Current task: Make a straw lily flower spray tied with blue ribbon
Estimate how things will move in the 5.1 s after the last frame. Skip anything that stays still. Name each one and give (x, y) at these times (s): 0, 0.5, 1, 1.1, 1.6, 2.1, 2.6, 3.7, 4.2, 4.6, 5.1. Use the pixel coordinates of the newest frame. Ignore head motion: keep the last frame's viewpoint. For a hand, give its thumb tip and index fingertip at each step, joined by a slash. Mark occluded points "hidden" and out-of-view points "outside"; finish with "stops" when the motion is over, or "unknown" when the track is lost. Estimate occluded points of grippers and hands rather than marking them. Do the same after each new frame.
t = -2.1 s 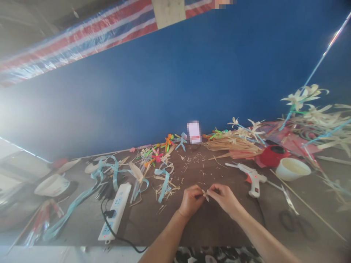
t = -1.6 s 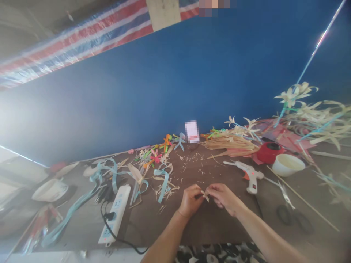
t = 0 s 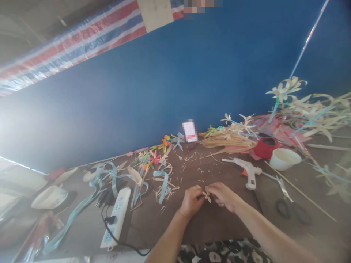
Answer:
small straw lily flower: (207, 196) (196, 183) (191, 179) (189, 178) (188, 178) (187, 178) (187, 177) (189, 178) (189, 178) (190, 179) (192, 181)
white hot glue gun: (250, 172) (250, 172) (250, 172) (250, 172) (250, 172) (250, 172) (250, 172) (250, 172) (250, 172) (248, 170) (254, 165)
left hand: (206, 196)/(209, 199) (200, 186)/(201, 189) (195, 183)/(197, 183) (192, 181)/(195, 182) (191, 181)/(193, 182) (190, 181)/(192, 181) (190, 181)/(191, 181) (191, 182)/(193, 183) (192, 181)/(194, 183) (193, 181)/(196, 182) (193, 182)/(197, 184)
right hand: (206, 188)/(210, 196) (209, 178)/(208, 178) (205, 178)/(204, 178) (205, 180)/(204, 180) (200, 184)/(201, 187) (201, 185)/(201, 189) (201, 186)/(201, 189) (199, 184)/(199, 189) (202, 184)/(202, 185) (248, 175)/(257, 179) (252, 173)/(254, 170)

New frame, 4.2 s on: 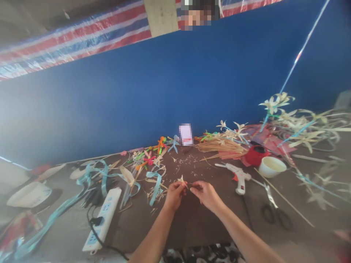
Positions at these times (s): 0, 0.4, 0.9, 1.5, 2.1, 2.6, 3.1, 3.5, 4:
white hot glue gun: (240, 176) (239, 176) (244, 171) (207, 184) stops
right hand: (195, 187)/(195, 188) (239, 181)/(247, 185) (243, 179)/(245, 177) (213, 195)/(213, 190) (213, 195)/(214, 188) stops

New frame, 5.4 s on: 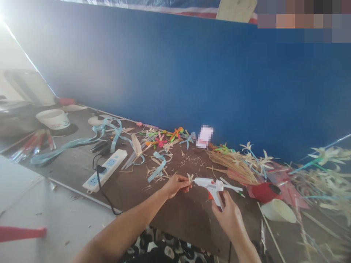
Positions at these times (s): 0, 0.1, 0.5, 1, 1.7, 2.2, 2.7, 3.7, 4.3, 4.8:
small straw lily flower: (190, 179) (191, 179) (190, 179) (190, 178) (190, 178) (192, 179) (192, 182) (198, 195) (199, 199) (200, 201)
white hot glue gun: (212, 188) (211, 188) (212, 188) (212, 187) (244, 197) (242, 200) (242, 200) (244, 203) stops
left hand: (191, 182)/(192, 186) (191, 183)/(192, 187) (191, 182)/(191, 187) (191, 183)/(191, 187) (192, 183)/(193, 186) (193, 184)/(194, 187) (193, 186)/(193, 188) (197, 196)/(197, 197) (196, 198)/(199, 200) (197, 200)/(198, 200)
right hand: (216, 201)/(218, 194) (216, 202)/(217, 193) (216, 202)/(217, 193) (217, 202)/(218, 193) (240, 203)/(240, 201) (238, 203)/(237, 200) (234, 210)/(238, 201) (201, 187)/(200, 193) (201, 189)/(201, 196) (199, 191)/(198, 198)

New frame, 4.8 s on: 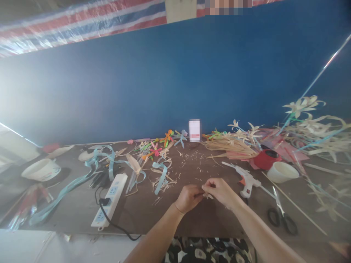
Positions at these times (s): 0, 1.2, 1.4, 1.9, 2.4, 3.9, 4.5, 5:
small straw lily flower: (208, 195) (198, 184) (198, 184) (197, 182) (199, 182) (201, 185) (201, 188) (203, 185)
left hand: (205, 195)/(207, 194) (199, 187)/(200, 188) (199, 186)/(200, 188) (199, 185)/(200, 187) (200, 187)/(201, 187) (201, 188)/(203, 188) (202, 190)/(203, 190) (204, 196)/(201, 181)
right hand: (204, 186)/(206, 192) (205, 189)/(203, 187) (203, 190)/(202, 188) (203, 189)/(202, 186) (202, 188)/(199, 188) (202, 190)/(202, 190) (202, 191)/(202, 192) (202, 193)/(203, 191)

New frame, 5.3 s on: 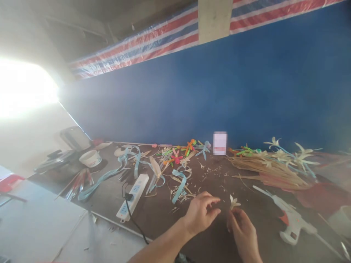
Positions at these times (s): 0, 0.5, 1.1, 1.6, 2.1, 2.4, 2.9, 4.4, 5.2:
small straw lily flower: (234, 203) (231, 202) (231, 202) (233, 201) (278, 201) (270, 208) (266, 251) (221, 200) (224, 199)
straw lily spray with blue ribbon: (182, 177) (182, 177) (183, 172) (186, 161) (236, 172) (240, 178) (201, 167) (214, 198) (218, 198)
left hand: (219, 211)/(219, 199) (170, 180)/(173, 175) (183, 171)/(183, 170) (188, 161)/(187, 162) (239, 176)/(235, 177) (241, 181)/(237, 182) (208, 171)/(206, 170) (220, 203)/(220, 204) (225, 209)/(222, 206)
right hand: (229, 212)/(230, 214) (228, 211)/(229, 214) (228, 211)/(229, 213) (230, 210)/(230, 214) (263, 211)/(262, 210) (262, 216)/(259, 212) outside (223, 210)/(222, 210) (225, 211)/(226, 216)

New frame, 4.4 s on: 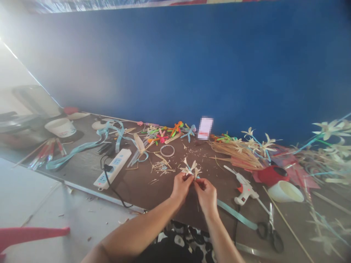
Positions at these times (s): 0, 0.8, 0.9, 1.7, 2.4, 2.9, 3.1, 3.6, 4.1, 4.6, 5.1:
small straw lily flower: (196, 174) (198, 174) (198, 173) (203, 176) stops
straw lily spray with blue ribbon: (190, 172) (193, 172) (193, 172) (196, 174) (199, 174) (200, 174) (199, 174) (200, 174) (200, 174) (200, 174) (198, 171)
left hand: (194, 176)/(194, 177) (198, 180)/(195, 178) (198, 180)/(195, 178) (201, 186)/(201, 181) (201, 185)/(200, 179) (200, 185)/(198, 179) (201, 184)/(200, 181) (201, 184)/(199, 180) (201, 183)/(199, 180) (200, 182)/(199, 182) (198, 179)/(198, 179)
right hand: (196, 181)/(195, 182) (197, 182)/(197, 186) (197, 183)/(197, 187) (202, 183)/(202, 183) (202, 180)/(199, 179) (203, 180)/(200, 180) (202, 181)/(200, 182) (202, 181)/(201, 182) (202, 182)/(200, 182) (202, 182)/(199, 181) (202, 182)/(199, 184)

